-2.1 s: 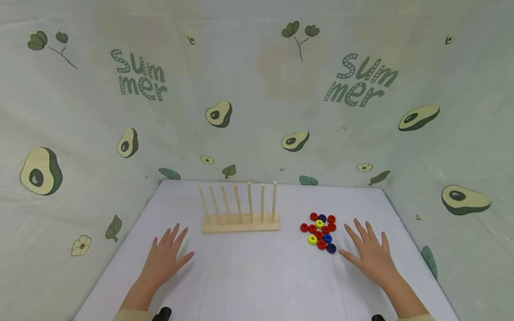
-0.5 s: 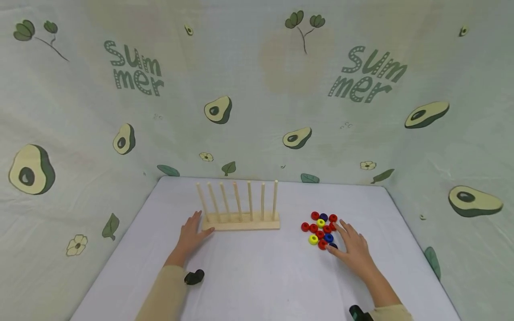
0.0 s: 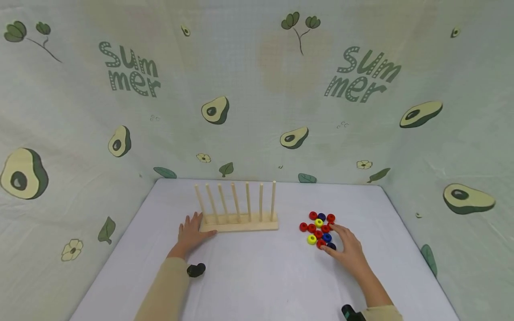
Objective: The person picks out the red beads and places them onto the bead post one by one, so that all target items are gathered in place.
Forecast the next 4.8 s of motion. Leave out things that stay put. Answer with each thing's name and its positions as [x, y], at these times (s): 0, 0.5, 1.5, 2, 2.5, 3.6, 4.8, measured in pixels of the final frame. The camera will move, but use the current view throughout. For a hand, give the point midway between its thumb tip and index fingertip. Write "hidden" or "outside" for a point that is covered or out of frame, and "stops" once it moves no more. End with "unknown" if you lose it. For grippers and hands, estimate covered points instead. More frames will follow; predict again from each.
red bead: [321, 243] [321, 243] [322, 243] [321, 242] [308, 233] [266, 205] [245, 188]
right hand: [330, 239] [327, 245] [324, 246] [322, 246] [310, 236] [266, 209] [243, 191]

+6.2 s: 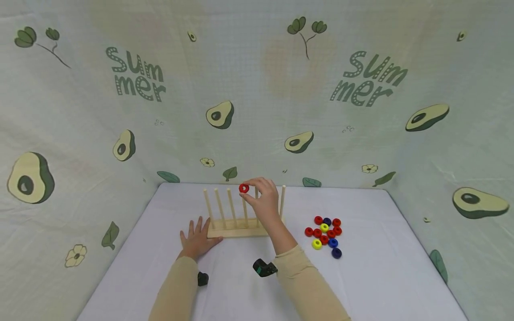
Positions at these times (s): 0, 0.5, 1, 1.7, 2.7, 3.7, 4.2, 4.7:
red bead: [244, 188] [243, 189] [243, 188] [242, 187] [242, 188] [242, 190] [247, 225] [247, 225]

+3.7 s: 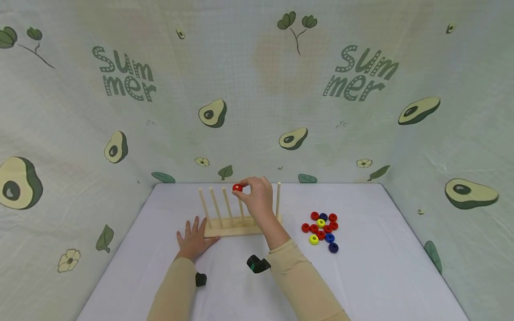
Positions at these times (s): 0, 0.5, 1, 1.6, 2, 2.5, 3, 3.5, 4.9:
red bead: [238, 188] [243, 224] stops
right hand: [236, 189] [236, 189] [243, 189] [268, 198] [282, 205] [296, 216] [303, 224] [305, 225] [307, 229]

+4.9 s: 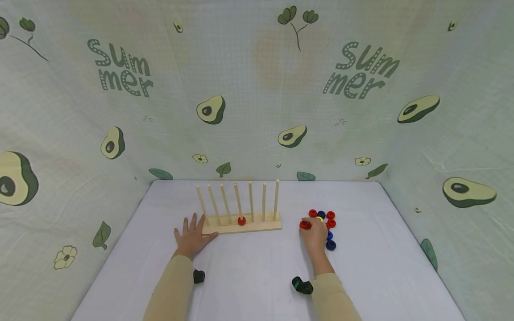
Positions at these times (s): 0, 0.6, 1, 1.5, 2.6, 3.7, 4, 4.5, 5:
red bead: [304, 225] [302, 221] [294, 221] [283, 219] [259, 203] [242, 185] [240, 184] [238, 184] [236, 185]
right hand: [305, 226] [301, 223] [293, 222] [281, 222] [255, 205] [239, 187] [237, 186] stops

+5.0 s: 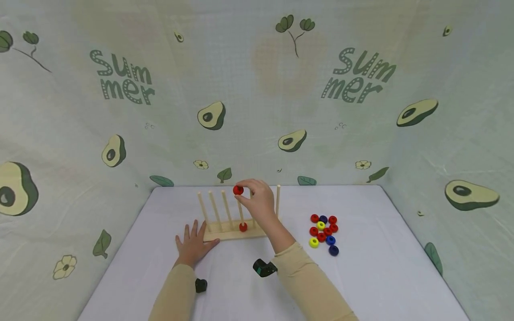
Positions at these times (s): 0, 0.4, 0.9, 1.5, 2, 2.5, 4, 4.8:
red bead: [238, 190] [238, 190] [237, 189] [237, 189] [237, 191] [236, 190] [236, 191] [242, 223]

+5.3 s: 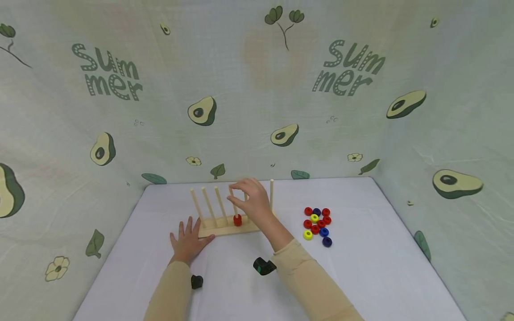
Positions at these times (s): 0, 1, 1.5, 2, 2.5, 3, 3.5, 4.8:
right hand: [228, 193] [265, 206] [285, 206] [298, 212] [306, 219] [308, 223] stops

